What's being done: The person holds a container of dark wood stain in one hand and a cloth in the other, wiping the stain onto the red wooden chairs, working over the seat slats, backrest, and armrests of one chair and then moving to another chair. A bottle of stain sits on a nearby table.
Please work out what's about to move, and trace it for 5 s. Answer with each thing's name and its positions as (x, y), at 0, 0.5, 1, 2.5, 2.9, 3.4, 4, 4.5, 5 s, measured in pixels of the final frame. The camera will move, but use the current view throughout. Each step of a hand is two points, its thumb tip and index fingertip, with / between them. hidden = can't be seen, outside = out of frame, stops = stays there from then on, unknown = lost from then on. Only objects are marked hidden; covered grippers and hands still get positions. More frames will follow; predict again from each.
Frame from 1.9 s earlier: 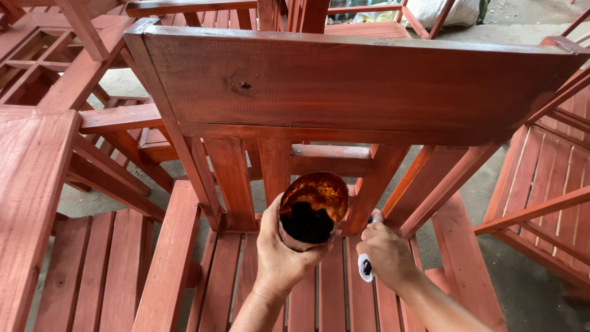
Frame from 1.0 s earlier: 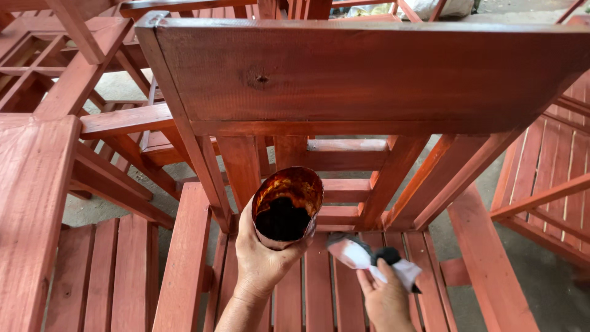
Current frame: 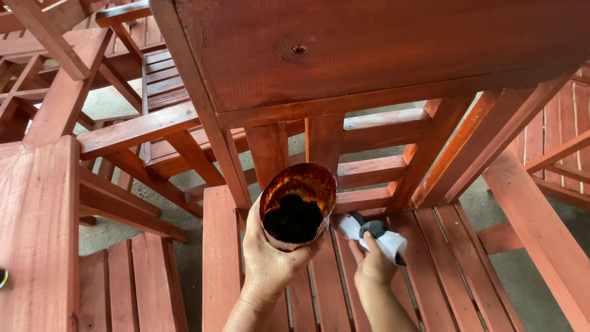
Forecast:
left hand: (321, 237)/(275, 188) (322, 243)/(281, 189) (323, 247)/(285, 199) (348, 268)/(310, 207) (307, 264)/(270, 213) (296, 272)/(266, 218) (310, 273)/(278, 217) (309, 271)/(277, 216) (296, 266)/(261, 213)
right hand: (367, 234)/(384, 229) (365, 232)/(386, 226) (363, 231)/(374, 223) (439, 268)/(420, 246) (420, 251)/(426, 241) (374, 240)/(386, 235) (385, 238)/(401, 243) (354, 276)/(352, 268) (363, 269)/(357, 255)

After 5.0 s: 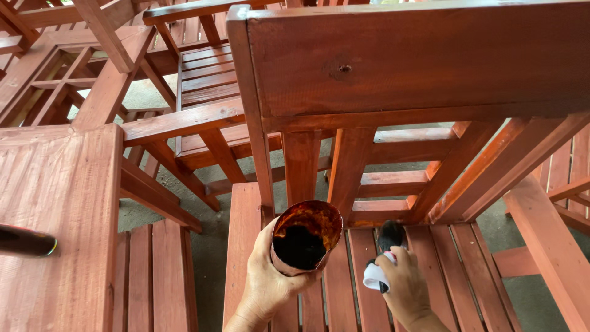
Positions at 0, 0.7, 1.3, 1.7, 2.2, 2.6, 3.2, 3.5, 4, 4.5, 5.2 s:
left hand: (323, 267)/(290, 215) (325, 272)/(293, 219) (323, 272)/(291, 219) (325, 266)/(290, 213) (311, 258)/(276, 211) (292, 252)/(255, 211) (266, 248)/(225, 201) (267, 237)/(226, 187) (247, 224)/(203, 185) (240, 239)/(193, 203) (247, 233)/(201, 193)
right hand: (380, 276)/(374, 261) (379, 257)/(377, 245) (384, 253)/(385, 244) (385, 246)/(389, 241) (378, 244)/(381, 241) (326, 249)/(327, 240) (355, 213)/(365, 203) (377, 178)/(386, 163) (316, 236)/(316, 227) (308, 274)/(303, 275) (337, 208)/(340, 188)

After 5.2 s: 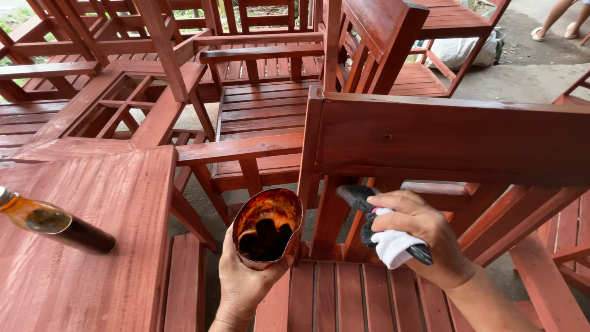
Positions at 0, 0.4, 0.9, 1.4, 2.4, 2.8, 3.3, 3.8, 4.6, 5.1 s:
left hand: (291, 256)/(255, 217) (280, 253)/(244, 218) (269, 265)/(233, 229) (270, 250)/(232, 213) (279, 234)/(240, 191) (283, 237)/(246, 200) (279, 239)/(242, 204) (285, 238)/(251, 205) (287, 239)/(250, 208) (286, 242)/(251, 211)
right hand: (373, 244)/(376, 227) (347, 268)/(348, 261) (301, 282)/(299, 274) (313, 247)/(314, 241) (347, 194)/(339, 192) (334, 234)/(343, 219) (328, 232)/(333, 222) (323, 237)/(328, 226) (315, 245)/(320, 235) (320, 236)/(325, 228)

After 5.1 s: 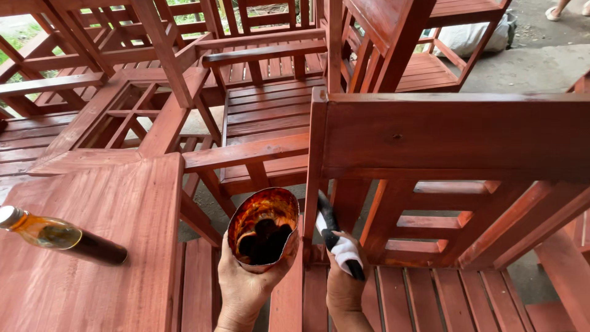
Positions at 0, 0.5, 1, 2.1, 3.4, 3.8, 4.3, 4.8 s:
left hand: (293, 251)/(255, 219) (289, 265)/(252, 235) (289, 263)/(253, 232) (281, 262)/(245, 233) (270, 262)/(231, 230) (274, 256)/(235, 221) (284, 248)/(245, 216) (290, 222)/(244, 185)
right hand: (329, 241)/(334, 232) (324, 262)/(329, 256) (324, 243)/(329, 235) (332, 249)/(340, 239) (316, 262)/(323, 251) (330, 249)/(337, 234) (323, 265)/(320, 260) (339, 194)/(338, 182)

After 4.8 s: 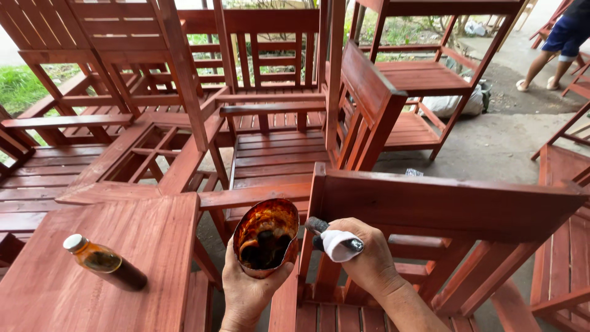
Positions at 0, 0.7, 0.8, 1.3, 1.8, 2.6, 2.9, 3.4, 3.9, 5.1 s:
left hand: (289, 261)/(256, 230) (272, 249)/(231, 217) (272, 248)/(232, 217) (285, 236)/(241, 199) (332, 240)/(281, 196) (441, 259)/(388, 209) (452, 267)/(399, 218) (479, 270)/(425, 219) (492, 308)/(442, 248) (478, 316)/(439, 257)
right hand: (327, 242)/(327, 233) (361, 153)/(371, 139) (353, 152)/(365, 141) (345, 151)/(358, 145) (464, 168)/(474, 160) outside (571, 242)/(578, 244) outside outside (563, 325)/(558, 313)

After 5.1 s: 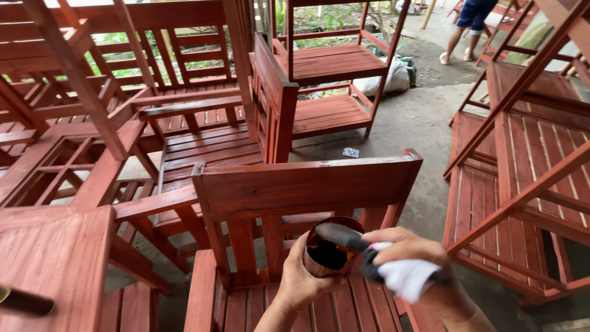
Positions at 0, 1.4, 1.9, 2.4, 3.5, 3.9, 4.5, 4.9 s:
left hand: (345, 276)/(322, 232) (336, 275)/(313, 237) (332, 278)/(311, 242) (333, 277)/(310, 242) (328, 276)/(306, 241) (332, 274)/(309, 235) stops
right hand: (383, 273)/(381, 264) (389, 271)/(391, 267) (393, 280)/(393, 277) (415, 262)/(418, 254) (390, 275)/(390, 272) (414, 241)/(413, 234) (377, 296)/(387, 290) (395, 285)/(399, 280)

